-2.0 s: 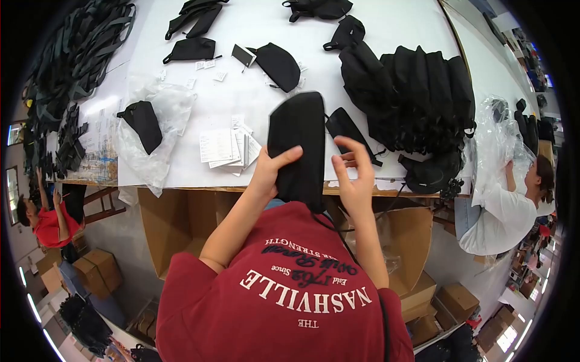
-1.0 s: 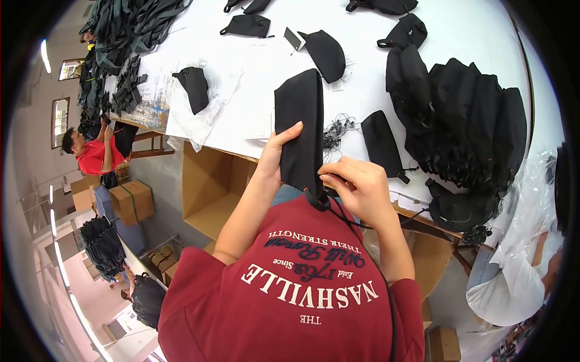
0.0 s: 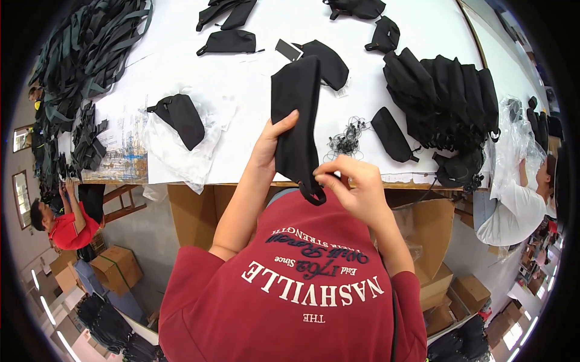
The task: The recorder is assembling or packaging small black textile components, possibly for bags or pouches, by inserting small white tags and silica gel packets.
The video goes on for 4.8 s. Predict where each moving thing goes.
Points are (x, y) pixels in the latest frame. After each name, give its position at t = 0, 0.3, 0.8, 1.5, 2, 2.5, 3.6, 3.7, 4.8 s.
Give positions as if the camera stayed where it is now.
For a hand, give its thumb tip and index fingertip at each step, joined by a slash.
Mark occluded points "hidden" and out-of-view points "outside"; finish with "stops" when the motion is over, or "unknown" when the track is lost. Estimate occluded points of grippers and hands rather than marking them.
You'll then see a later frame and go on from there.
black zippered pouch: (296, 122) (301, 127) (364, 117) (382, 121) (366, 117) (341, 102) (367, 128) (361, 124) (343, 108)
left hand: (290, 108)/(302, 113) (301, 112)/(310, 115) (340, 140)/(348, 135) (352, 128)/(351, 123) (338, 128)/(335, 120) (316, 110)/(325, 107) (336, 140)/(340, 127) (335, 137)/(339, 126) (331, 134)/(331, 124)
right hand: (321, 177)/(322, 174) (316, 178)/(316, 176) (353, 169)/(355, 166) (373, 160)/(379, 158) (395, 112)/(398, 114) (343, 147)/(345, 146) (396, 117)/(394, 114) (386, 123)/(385, 119) (352, 148)/(357, 131)

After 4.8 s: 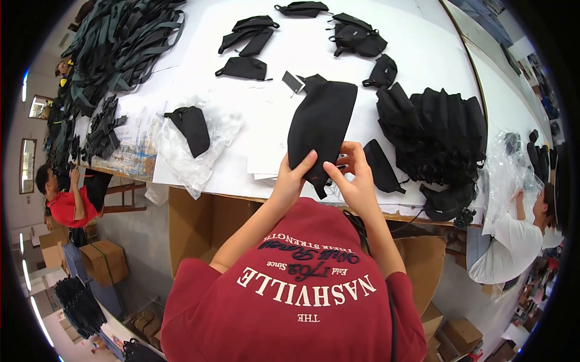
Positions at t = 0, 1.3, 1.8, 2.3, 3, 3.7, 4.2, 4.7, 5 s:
black zippered pouch: (322, 129) (381, 160) stops
black and white hang tag: hidden hidden (271, 163) (298, 163) (298, 170) (300, 173) (311, 196) (324, 160) (320, 154)
thin black tag string: hidden hidden (335, 159) (320, 158) (322, 157) (323, 163) (319, 169) hidden hidden
left hand: (312, 153)/(315, 146) (259, 166)/(241, 155) (266, 166)/(258, 163) (309, 168)/(301, 156) (306, 171)/(310, 161) (305, 172)/(313, 162) (312, 165)/(312, 167) (309, 99)/(308, 94) (298, 89)/(295, 82)
right hand: (328, 166)/(335, 151) (319, 167)/(321, 166) (340, 160)/(342, 161) (323, 162)/(325, 161) (320, 164)/(323, 163) (325, 164)/(329, 162) (319, 174)/(321, 173) (325, 166)/(329, 168) (327, 157)/(330, 158)

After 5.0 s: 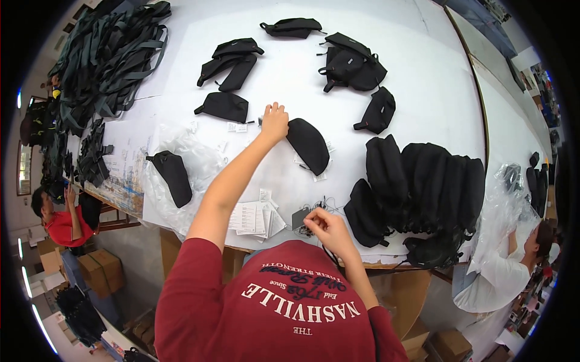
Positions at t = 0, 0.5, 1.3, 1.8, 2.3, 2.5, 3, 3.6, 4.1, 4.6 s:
black zippered pouch: (308, 145) (313, 185) (301, 225) (302, 256) hidden hidden hidden hidden (308, 264) (325, 260)
black and white hang tag: (301, 218) (313, 225) (314, 232) (316, 238) (326, 243) (323, 243) (320, 247) (318, 237) (313, 241) (334, 251)
left hand: (286, 127)/(284, 118) (304, 194)/(309, 194) (306, 226)/(303, 219) (296, 235)/(298, 234) (322, 251)/(320, 251) (322, 253)/(320, 254) (322, 256)/(319, 257) (314, 252)/(313, 252) (304, 234)/(309, 231) (311, 246)/(322, 238)
right hand: (307, 223)/(311, 222) (314, 214)/(316, 214) (311, 227)/(312, 221) (327, 235)/(328, 230) (336, 240)/(334, 236) (333, 243)/(331, 239) (328, 249)/(329, 244) (332, 244)/(331, 233) (324, 249)/(323, 241) (337, 246)/(334, 245)

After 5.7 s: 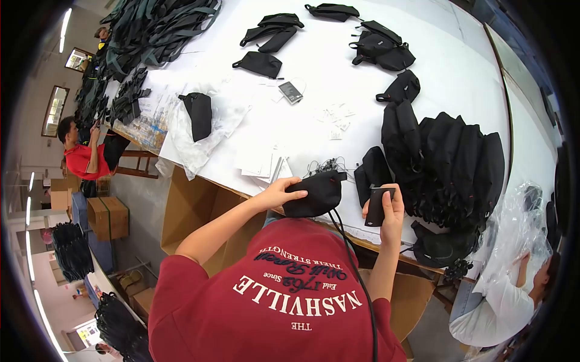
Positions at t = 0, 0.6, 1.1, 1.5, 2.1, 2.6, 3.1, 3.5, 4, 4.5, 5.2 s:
black zippered pouch: (314, 195) (313, 196) (319, 205) (321, 210) (329, 217) (323, 221) (328, 222) (338, 221) (333, 208) (338, 213) (318, 168)
black and white hang tag: (378, 206) (380, 209) (400, 200) (411, 199) (410, 193) (370, 188) hidden hidden hidden hidden hidden
left hand: (306, 195)/(305, 194) (304, 195)/(301, 193) (307, 206)/(304, 199) (309, 213)/(306, 204) (316, 226)/(312, 216) (307, 231)/(306, 220) (314, 229)/(316, 218) (326, 224)/(329, 215) (334, 139)/(332, 133) (330, 155)/(327, 145) (306, 170)/(323, 163)
right hand: (389, 190)/(381, 193) (373, 212)/(379, 204) (393, 202)/(400, 198) (407, 205)/(411, 202) (417, 189)/(403, 188) (369, 190)/(378, 210) (335, 222)/(339, 221) (340, 220)/(345, 221) (344, 223)/(355, 228) (343, 226)/(352, 229) (330, 202)/(335, 188)

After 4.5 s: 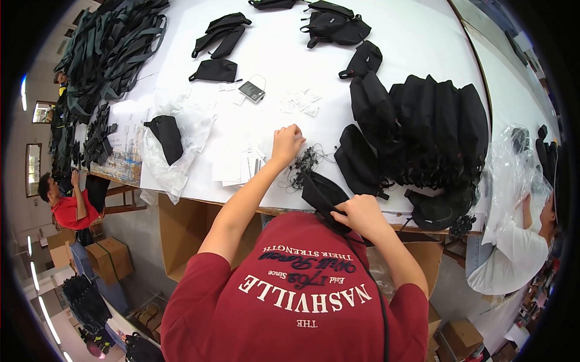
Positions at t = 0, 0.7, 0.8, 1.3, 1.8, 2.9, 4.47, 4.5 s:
black zippered pouch: (327, 201) (281, 179) (272, 177) (281, 183) (300, 214) (260, 194) (278, 166) (277, 172)
left hand: (306, 144)/(301, 135) (284, 167)/(299, 155) (284, 163)/(297, 157) (292, 158)/(298, 149) (313, 183)/(313, 167) (272, 151)/(281, 148) (256, 141)/(265, 134) (257, 145)/(256, 136)
right hand: (335, 213)/(345, 213) (316, 195)/(317, 179) (311, 195)/(314, 180) (345, 180)/(341, 183) (348, 157)/(343, 141) (301, 223)/(299, 216) (309, 182)/(301, 158) (313, 181)/(308, 156)

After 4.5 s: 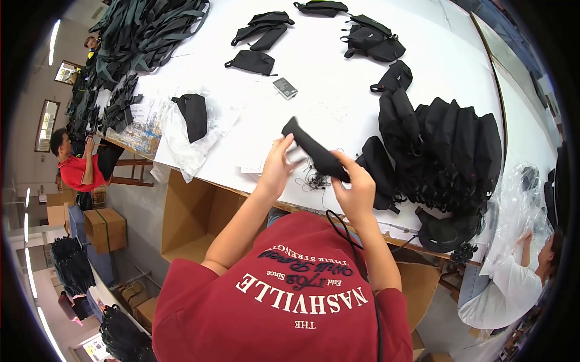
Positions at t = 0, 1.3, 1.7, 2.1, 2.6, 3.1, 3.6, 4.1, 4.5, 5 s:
black zippered pouch: (316, 151) (332, 178) (323, 178) (379, 173) (365, 178) stops
black and white hang tag: hidden hidden hidden hidden hidden (253, 156) (293, 179) (295, 185) (296, 185) (292, 202)
thin black tag string: hidden hidden hidden hidden hidden (311, 161) (317, 179) (318, 178) (316, 181) (304, 183)
left hand: (287, 135)/(286, 128) (276, 172)/(288, 149) (302, 181)/(305, 156) (273, 156)/(266, 144) (244, 157)/(231, 154) (259, 155)/(247, 145) (302, 182)/(302, 171) (303, 190)/(311, 177) (304, 190)/(311, 177) (296, 178)/(300, 184)
right hand: (335, 180)/(335, 153) (362, 188)/(381, 177) (355, 181)/(369, 164) (396, 190)/(406, 184) (308, 171)/(310, 169) (315, 157)/(318, 155) (319, 182)/(322, 181) (319, 184)/(322, 178) (319, 183)/(323, 175) (309, 187)/(312, 183)

